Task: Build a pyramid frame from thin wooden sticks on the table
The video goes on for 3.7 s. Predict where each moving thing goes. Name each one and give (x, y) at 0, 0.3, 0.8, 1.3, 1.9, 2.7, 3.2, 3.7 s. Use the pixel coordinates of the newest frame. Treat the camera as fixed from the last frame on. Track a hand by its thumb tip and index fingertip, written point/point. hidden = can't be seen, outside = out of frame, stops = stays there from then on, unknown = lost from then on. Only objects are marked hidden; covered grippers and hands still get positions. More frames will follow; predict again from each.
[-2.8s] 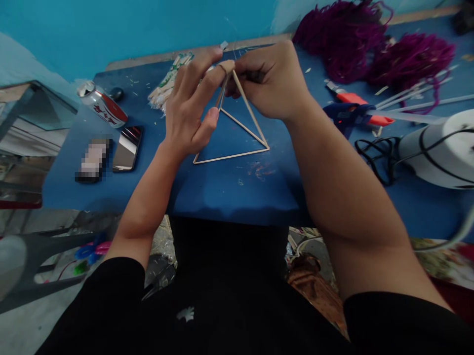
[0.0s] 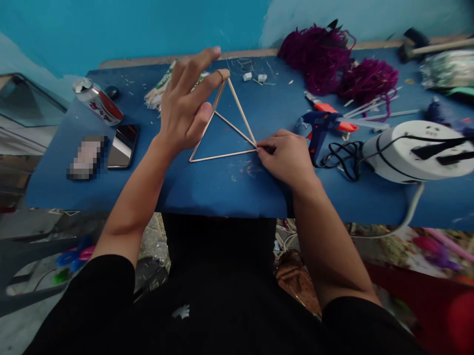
thin wooden stick: (242, 112) (242, 112) (243, 113) (244, 114) (244, 113) (219, 150) stops
thin wooden stick: (210, 117) (210, 118) (210, 119) (211, 118) (211, 118) (219, 142) stops
thin wooden stick: (221, 95) (221, 95) (222, 95) (223, 95) (223, 94) (220, 142) stops
left hand: (205, 112)/(232, 75) (203, 108)/(234, 76) (205, 104)/(233, 75) (206, 98)/(233, 77) (205, 104)/(233, 74) (184, 155)/(186, 151) (196, 173)/(198, 157) (65, 154)/(73, 150)
right hand: (260, 148)/(252, 147) (259, 150)/(251, 149) (263, 150)/(254, 147) (264, 150)/(255, 148) (264, 151)/(255, 148) (262, 153)/(255, 149) (254, 147)/(255, 140) (256, 145)/(258, 131)

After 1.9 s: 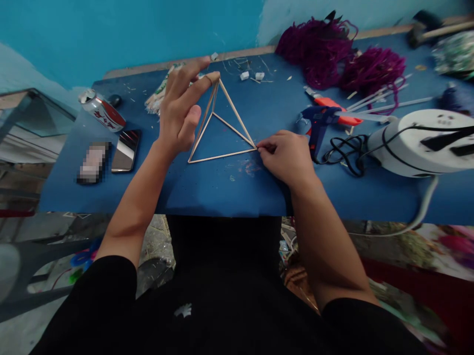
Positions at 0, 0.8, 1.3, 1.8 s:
thin wooden stick: (238, 113) (216, 151) stops
thin wooden stick: (204, 120) (215, 143) stops
thin wooden stick: (216, 97) (217, 143) stops
left hand: (197, 108)/(224, 77) (183, 158)/(185, 153) (196, 175)/(197, 159) (74, 161)/(81, 157)
right hand: (263, 149)/(254, 147) (261, 152)/(254, 148) (252, 146)/(254, 139) (254, 144)/(256, 130)

